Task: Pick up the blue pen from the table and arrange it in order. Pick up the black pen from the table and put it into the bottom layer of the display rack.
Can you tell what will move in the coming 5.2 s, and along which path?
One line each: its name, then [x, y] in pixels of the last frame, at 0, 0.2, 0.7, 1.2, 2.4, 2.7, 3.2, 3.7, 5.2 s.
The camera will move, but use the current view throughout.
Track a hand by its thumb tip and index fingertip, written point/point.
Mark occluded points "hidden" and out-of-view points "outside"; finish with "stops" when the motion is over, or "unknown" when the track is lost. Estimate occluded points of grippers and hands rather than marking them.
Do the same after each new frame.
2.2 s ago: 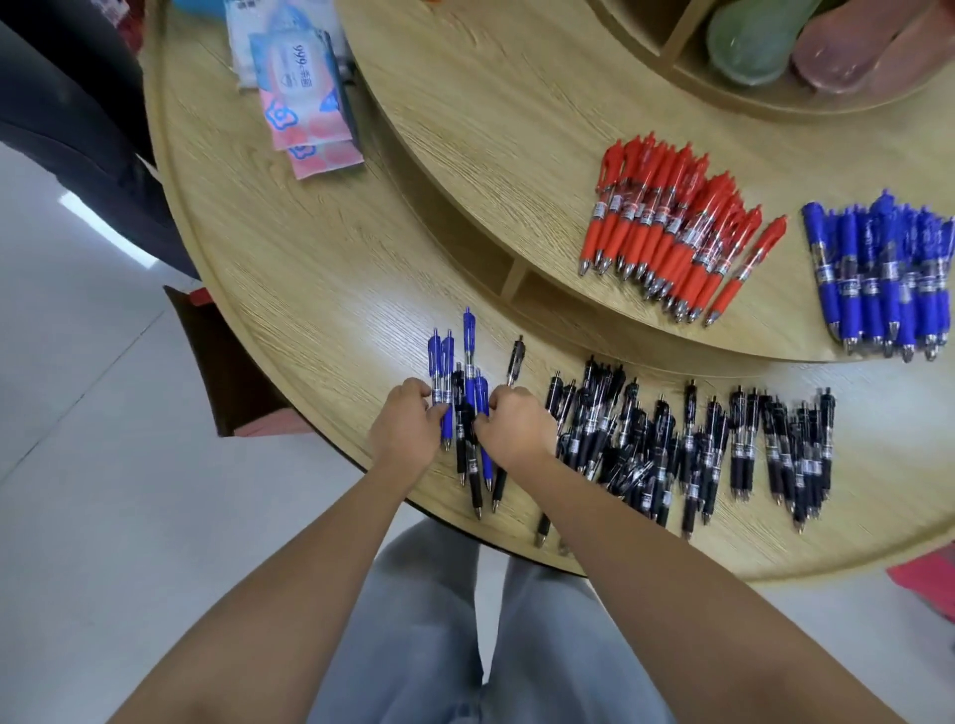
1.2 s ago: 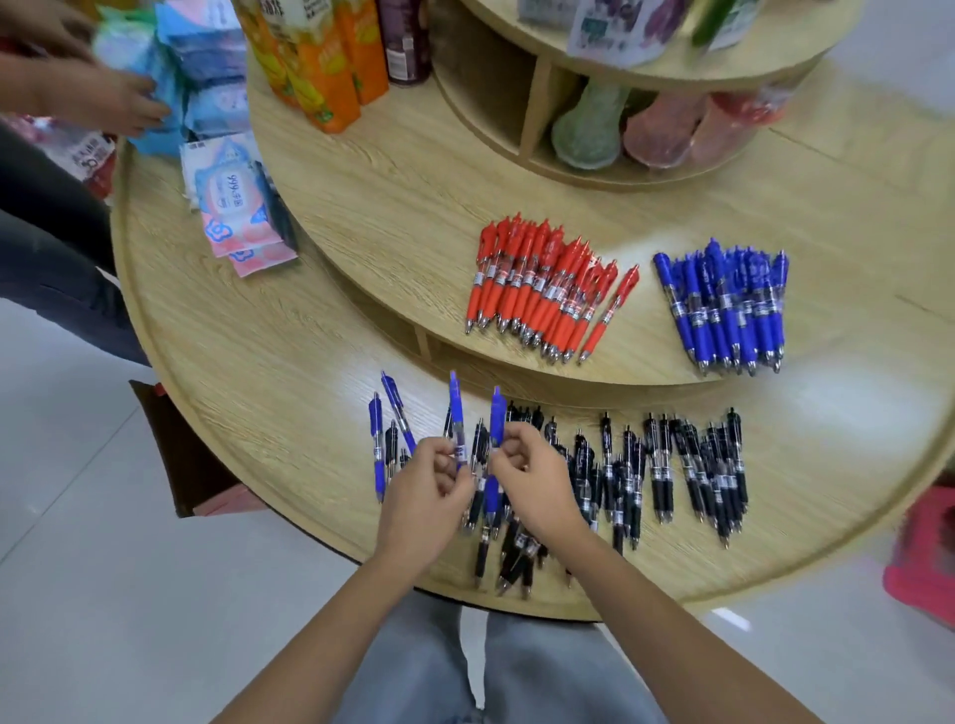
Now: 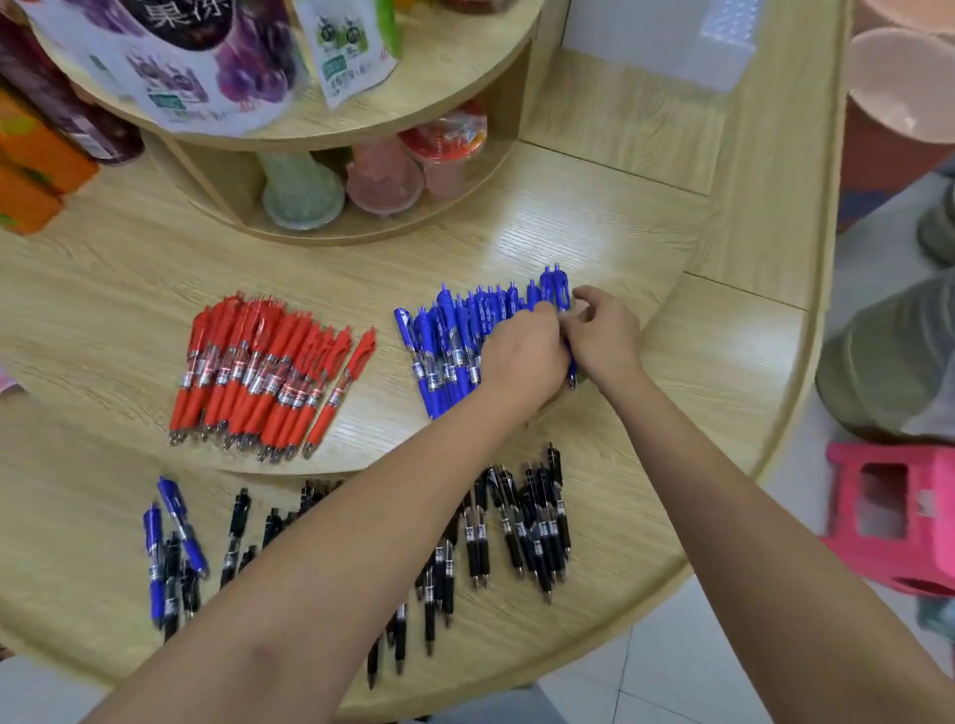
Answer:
blue pen: [548, 294] [538, 292] [538, 332] [538, 332] [538, 332] [538, 332] hidden hidden hidden
blue pen: [564, 311] [553, 310] [553, 332] [553, 332] [553, 332] [553, 332] hidden hidden hidden
blue pen: [154, 563] [154, 563] [154, 563] [154, 563] [122, 561] [222, 549] [468, 360] [464, 324] hidden
blue pen: [182, 525] [182, 525] [182, 525] [182, 525] [171, 540] [287, 531] [548, 347] [555, 312] [559, 326]
bunch of black pens: [307, 635] [307, 635] [307, 635] [307, 635] [307, 635] [307, 635] hidden hidden [359, 580]
bunch of black pens: [530, 519] [530, 519] [530, 519] [530, 519] [530, 519] [530, 519] [530, 519] [530, 519] [498, 500]
left hand: [552, 331]/[541, 326] [540, 341]/[550, 326] [384, 485]/[397, 469] [133, 598]/[137, 583] [123, 596]/[124, 578] [217, 591]/[219, 561] [481, 383]/[472, 361] [490, 357]/[461, 339] [400, 595]/[301, 553]
right hand: [567, 313]/[564, 299] [562, 319]/[554, 306] [468, 435]/[458, 438] [217, 560]/[226, 565] [170, 601]/[175, 592] [274, 611]/[264, 601] [547, 393]/[547, 385] [534, 359]/[540, 344] [455, 533]/[540, 489]

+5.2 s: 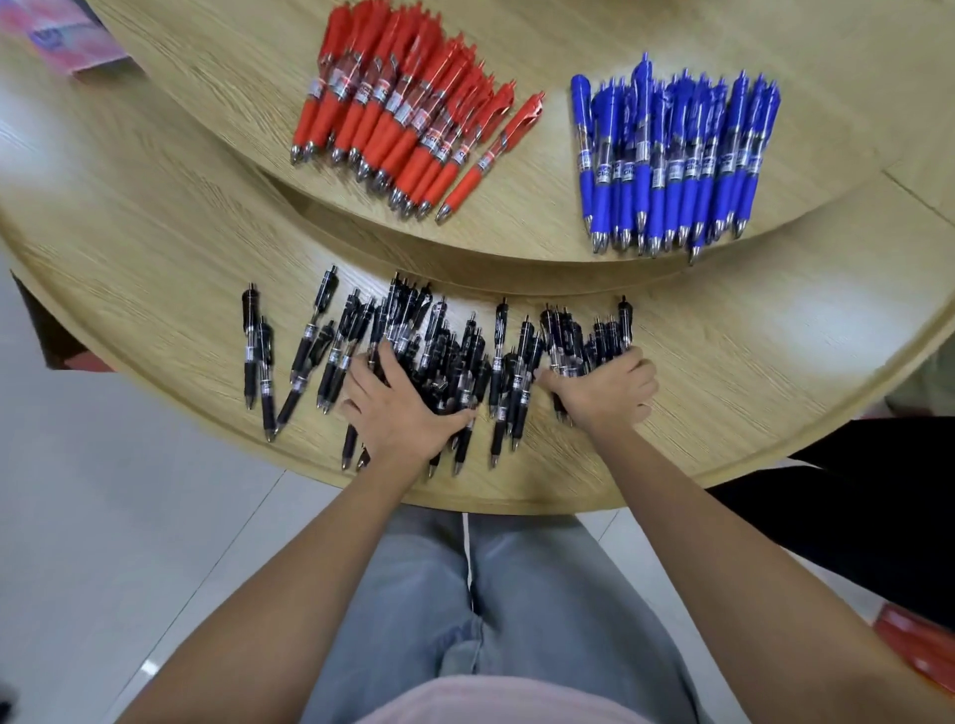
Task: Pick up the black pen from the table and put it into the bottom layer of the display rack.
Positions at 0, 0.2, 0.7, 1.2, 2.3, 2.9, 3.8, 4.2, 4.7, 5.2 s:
bunch of black pens: [440, 381] [433, 374] [418, 369] [413, 371] [430, 366] [441, 360] [446, 360] [424, 317] [412, 319] [442, 317]
bunch of black pens: [586, 351] [578, 350] [562, 344] [557, 352] [520, 380] [526, 375] [526, 367] [522, 335] [506, 319] [511, 292]
left hand: [475, 407]/[385, 341] [457, 399]/[370, 336] [443, 394]/[360, 347] [429, 382]/[358, 346] [439, 386]/[384, 360] [452, 386]/[405, 366] [448, 383]/[430, 355] [442, 312]/[432, 310] [435, 314]/[400, 292] [464, 312]/[457, 287]
right hand: [538, 369]/[634, 351] [539, 371]/[625, 350] [535, 375]/[593, 351] [543, 375]/[577, 363] [488, 410]/[511, 379] [498, 406]/[512, 382] [494, 397]/[508, 368] [484, 365]/[498, 336] [468, 344]/[482, 315] [456, 326]/[463, 287]

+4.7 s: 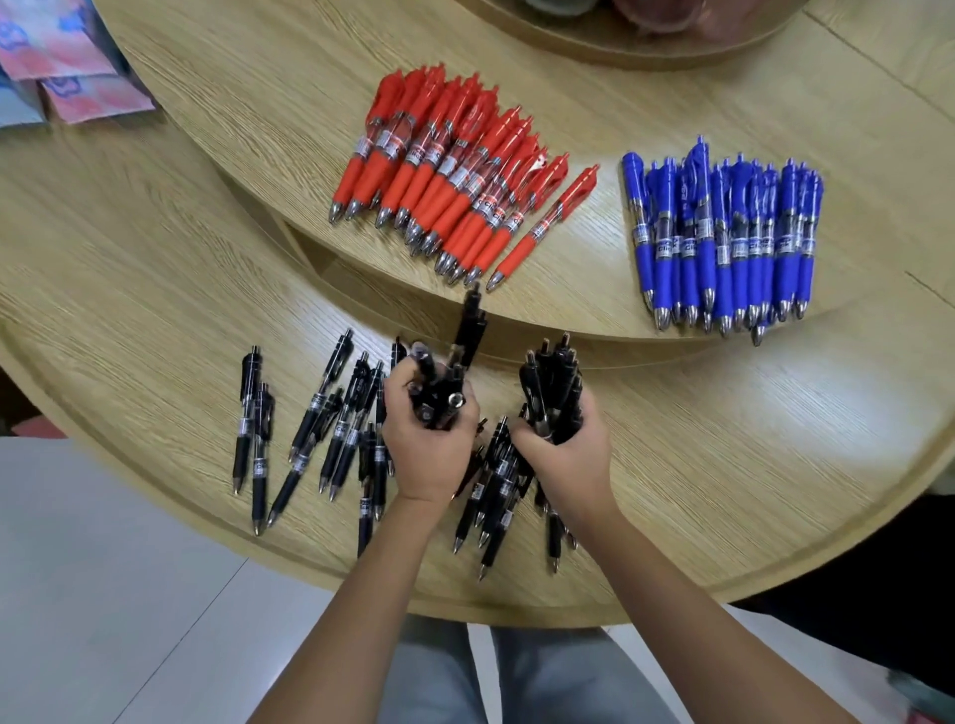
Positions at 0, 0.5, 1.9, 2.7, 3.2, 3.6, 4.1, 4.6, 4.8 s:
bunch of black pens: [440, 391] [479, 391] [652, 453] outside outside outside outside outside outside
bunch of black pens: [552, 396] [567, 367] [816, 500] outside outside outside outside outside outside
left hand: [468, 387]/[431, 361] [505, 386]/[499, 359] [649, 466]/[627, 468] outside outside outside outside outside/[940, 141] outside/[932, 153]
right hand: [509, 422]/[528, 390] [505, 404]/[515, 360] [654, 484]/[677, 474] outside outside outside outside outside [954, 132]/[947, 118]

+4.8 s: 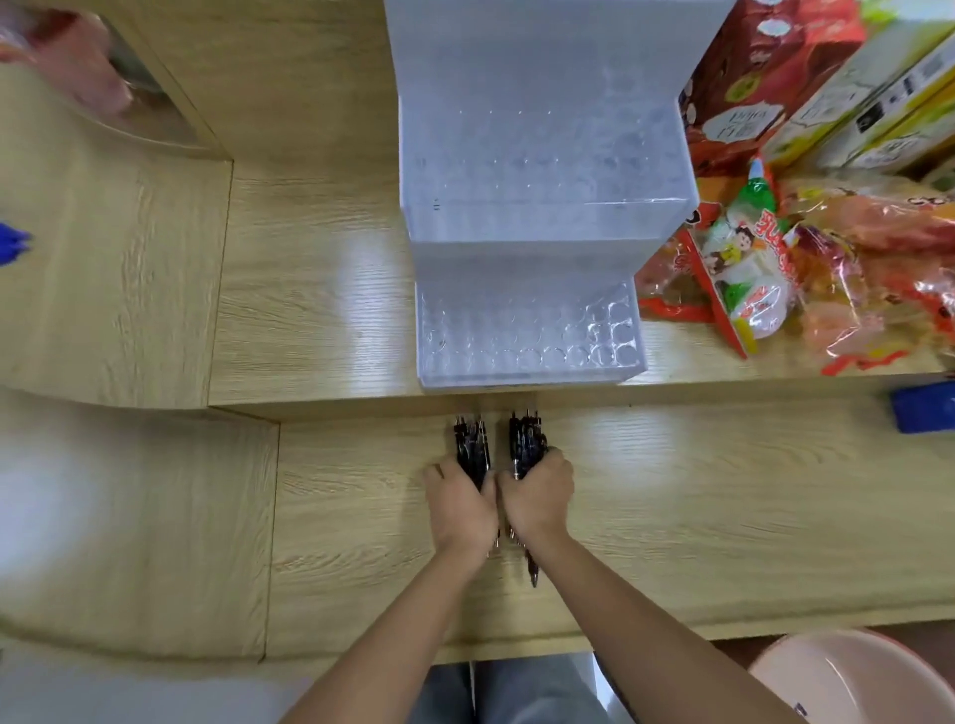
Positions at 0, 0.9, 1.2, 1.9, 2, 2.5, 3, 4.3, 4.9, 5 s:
bunch of black pens: [473, 460] [470, 504] [458, 520] stops
bunch of black pens: [527, 460] [528, 499] [519, 513] stops
black pen: hidden hidden hidden [436, 462] [404, 405] [416, 305] [418, 253] [424, 261] stops
black pen: hidden hidden hidden [544, 465] [535, 433] [469, 305] [463, 252] [454, 257] stops
left hand: [489, 467]/[460, 462] [463, 482]/[440, 466] [469, 478]/[434, 464] [449, 462]/[440, 444] [424, 419]/[419, 399] [416, 312]/[418, 297] [422, 264]/[424, 257] [429, 372]/[419, 363] [515, 481]/[480, 492] [514, 481]/[473, 491]
right hand: [503, 469]/[535, 459] [555, 482]/[563, 472] [553, 482]/[565, 473] [531, 470]/[535, 454] [525, 442]/[530, 424] [466, 299]/[473, 273] [466, 251]/[469, 226] [521, 346]/[520, 335] [535, 480]/[550, 474] [532, 481]/[549, 478]

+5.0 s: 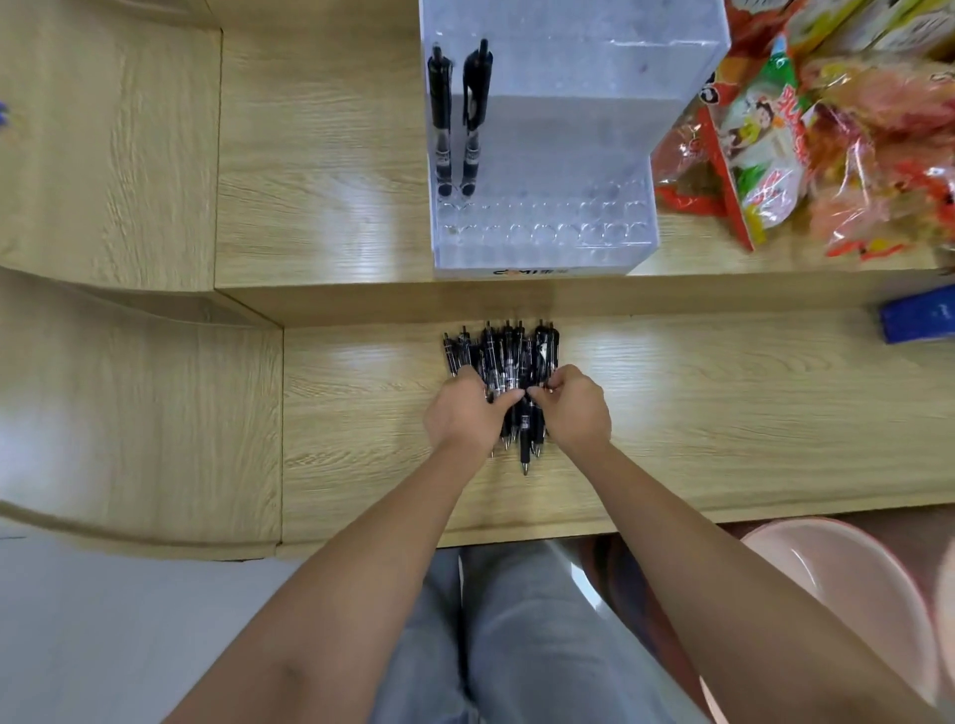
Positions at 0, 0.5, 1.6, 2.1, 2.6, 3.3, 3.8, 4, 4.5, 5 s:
black pen: hidden [458, 362] [449, 111] [452, 130] [448, 153] [444, 152] [444, 152] [444, 152] [444, 152] hidden
black pen: hidden [549, 375] [482, 131] [476, 143] [482, 159] [480, 150] [480, 150] [480, 150] [480, 150] hidden
black pen: hidden hidden hidden hidden hidden hidden [459, 371] [460, 371] [448, 329] [441, 127]
black pen: hidden hidden hidden hidden hidden hidden [527, 406] [522, 407] [540, 347] [499, 125]
left hand: [519, 382]/[478, 393] [498, 384]/[493, 405] [443, 142]/[438, 105] [446, 157]/[441, 145] [445, 180]/[429, 160] [482, 385]/[463, 382] [468, 382]/[456, 392] [466, 383]/[459, 397] [450, 335]/[436, 321] [443, 142]/[428, 123]
right hand: [535, 384]/[551, 384] [543, 381]/[550, 380] [486, 147]/[485, 132] [481, 154]/[474, 136] [487, 175]/[492, 156] [537, 378]/[541, 375] [516, 392]/[530, 396] [519, 393]/[525, 405] [540, 341]/[537, 334] [510, 124]/[510, 108]

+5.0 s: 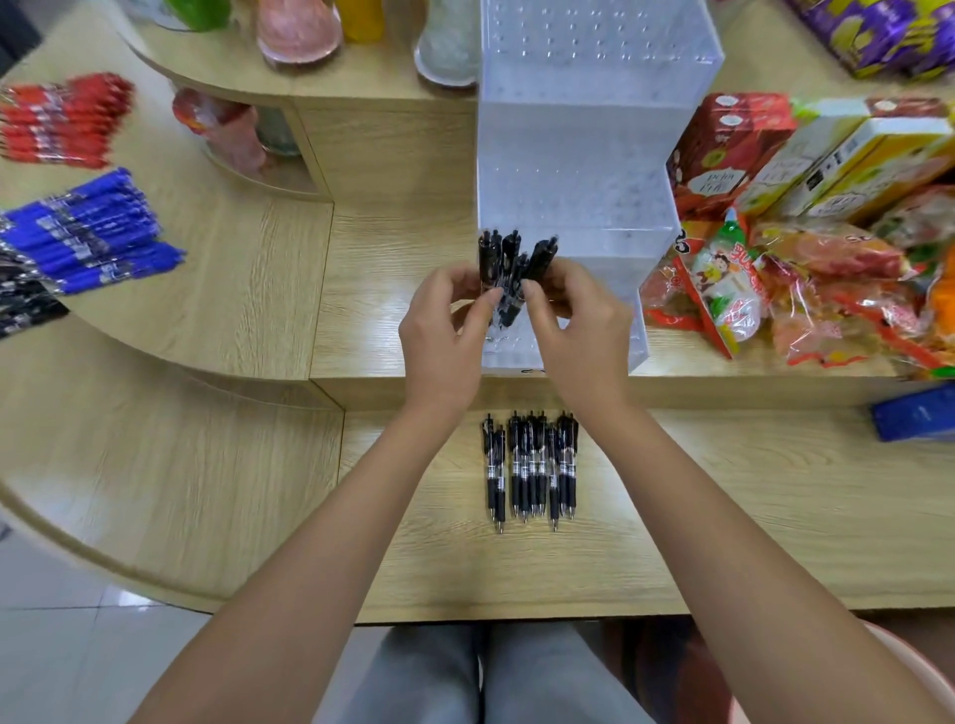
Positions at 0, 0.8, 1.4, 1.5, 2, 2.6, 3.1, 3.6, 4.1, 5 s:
black pen: [489, 281] [493, 302] [489, 307] [489, 307] [489, 307] [489, 307] [489, 307] hidden hidden hidden
black pen: [527, 281] [511, 302] [515, 306] [515, 306] [515, 306] [515, 306] [515, 306] hidden hidden hidden
black pen: [489, 466] [489, 466] [489, 466] [489, 466] [486, 455] [470, 470] [454, 332] [496, 300] [490, 317] [482, 324]
black pen: [500, 478] [500, 478] [500, 478] [500, 478] [498, 471] [493, 457] [546, 334] [519, 311] [512, 319] [508, 325]
left hand: [490, 290]/[481, 278] [490, 315]/[484, 306] [478, 416]/[473, 417] [478, 443]/[473, 440] [488, 458]/[477, 451] [476, 471]/[470, 472] [465, 342]/[456, 322] [496, 315]/[492, 292] [490, 332]/[490, 319] [510, 453]/[509, 451]
right hand: [534, 280]/[534, 270] [512, 304]/[515, 300] [545, 402]/[545, 402] [531, 433]/[529, 431] [504, 463]/[511, 466] [499, 467]/[501, 469] [540, 340]/[543, 331] [520, 321]/[517, 304] [514, 325]/[511, 316] [554, 442]/[550, 441]

